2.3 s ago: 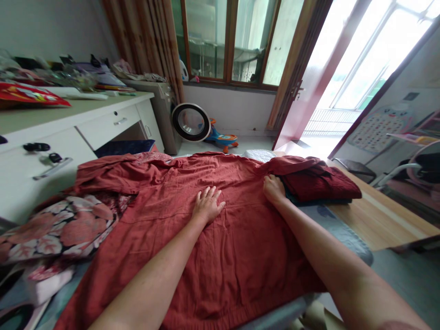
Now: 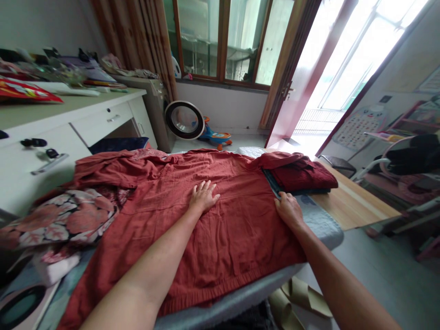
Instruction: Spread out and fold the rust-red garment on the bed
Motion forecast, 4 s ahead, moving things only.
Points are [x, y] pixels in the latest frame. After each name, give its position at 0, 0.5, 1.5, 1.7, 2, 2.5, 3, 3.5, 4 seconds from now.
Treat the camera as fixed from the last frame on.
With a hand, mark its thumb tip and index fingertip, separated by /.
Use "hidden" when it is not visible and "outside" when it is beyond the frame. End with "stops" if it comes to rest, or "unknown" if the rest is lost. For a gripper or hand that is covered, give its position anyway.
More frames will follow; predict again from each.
left hand: [219, 195]/[215, 185] [219, 195]/[215, 185] [206, 190]/[198, 179] [178, 190]/[169, 182] [169, 179]/[165, 180] [172, 173]/[167, 169] [212, 179]/[211, 174] [208, 172]/[206, 166] [217, 182]/[213, 173]
right hand: [277, 199]/[278, 196] [263, 196]/[262, 191] [225, 182]/[229, 177] unknown

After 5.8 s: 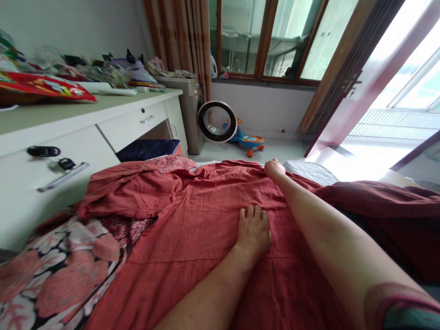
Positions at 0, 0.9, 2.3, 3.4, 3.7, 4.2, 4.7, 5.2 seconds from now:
left hand: [268, 228]/[265, 217] [273, 226]/[259, 205] [248, 207]/[246, 197] [221, 185]/[221, 183] [205, 169]/[202, 168] [219, 184]/[219, 187] [203, 163]/[203, 162] [204, 166]/[200, 163]
right hand: [265, 167]/[265, 168] [263, 174]/[266, 170] [256, 194]/[251, 183] [241, 205]/[236, 193] [238, 207]/[233, 199] stops

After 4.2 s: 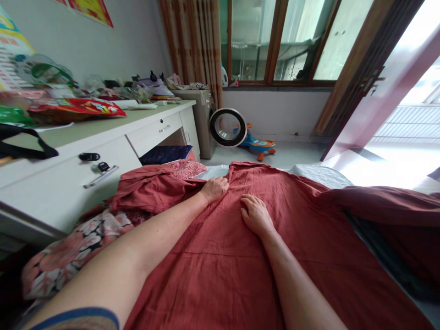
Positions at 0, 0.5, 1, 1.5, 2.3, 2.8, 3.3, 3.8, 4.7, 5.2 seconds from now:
left hand: [226, 187]/[226, 189] [212, 167]/[212, 166] [212, 169]/[209, 167] [241, 181]/[237, 174] [251, 182]/[249, 173] [246, 177]/[238, 167] [216, 178]/[215, 173] [205, 169]/[203, 169] [227, 176]/[223, 169] [198, 184]/[198, 179]

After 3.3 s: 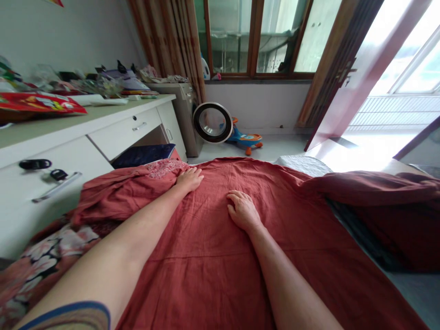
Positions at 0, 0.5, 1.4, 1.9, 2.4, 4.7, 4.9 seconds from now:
left hand: [201, 176]/[201, 171] [188, 168]/[186, 167] [213, 172]/[208, 166] [181, 184]/[181, 179] [168, 180]/[175, 179] [179, 179]/[179, 180] [178, 176]/[178, 177]

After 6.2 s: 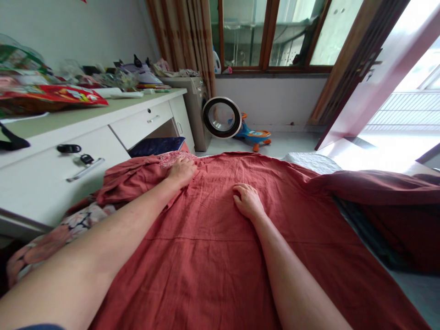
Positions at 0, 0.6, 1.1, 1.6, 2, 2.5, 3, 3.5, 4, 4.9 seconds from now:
rust-red shirt: [229, 237] [229, 236] [229, 236] [231, 234] [234, 232] [232, 235] [230, 236] [232, 234] [233, 241] [228, 265]
left hand: [194, 171]/[196, 173] [207, 171]/[206, 168] [211, 171]/[207, 164] [202, 190]/[202, 184] [204, 219]/[201, 204] [201, 226]/[199, 210] [234, 260]/[229, 228] [234, 259]/[230, 229] [232, 267]/[229, 237] outside/[167, 321]
right hand: [236, 195]/[231, 191] [236, 196]/[231, 190] [236, 196]/[231, 191] [237, 195]/[235, 190] [237, 195]/[236, 189] [242, 191]/[239, 191] [261, 183]/[256, 184] [275, 192]/[272, 191] [279, 237]/[282, 220] [280, 327]/[272, 287]

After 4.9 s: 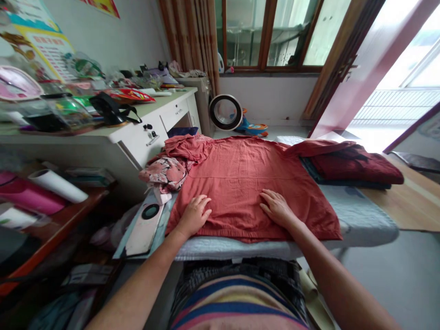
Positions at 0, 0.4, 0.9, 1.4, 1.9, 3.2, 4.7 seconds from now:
left hand: [208, 208]/[211, 201] [194, 211]/[196, 209] [197, 236]/[199, 224] [197, 225]/[199, 228] [183, 232]/[193, 230] [225, 231]/[235, 229] [252, 239]/[251, 234]
right hand: [262, 203]/[259, 193] [265, 203]/[264, 195] [265, 202]/[264, 195] [265, 203]/[264, 195] [266, 203]/[264, 195] [259, 214]/[254, 204] [251, 225]/[249, 225]

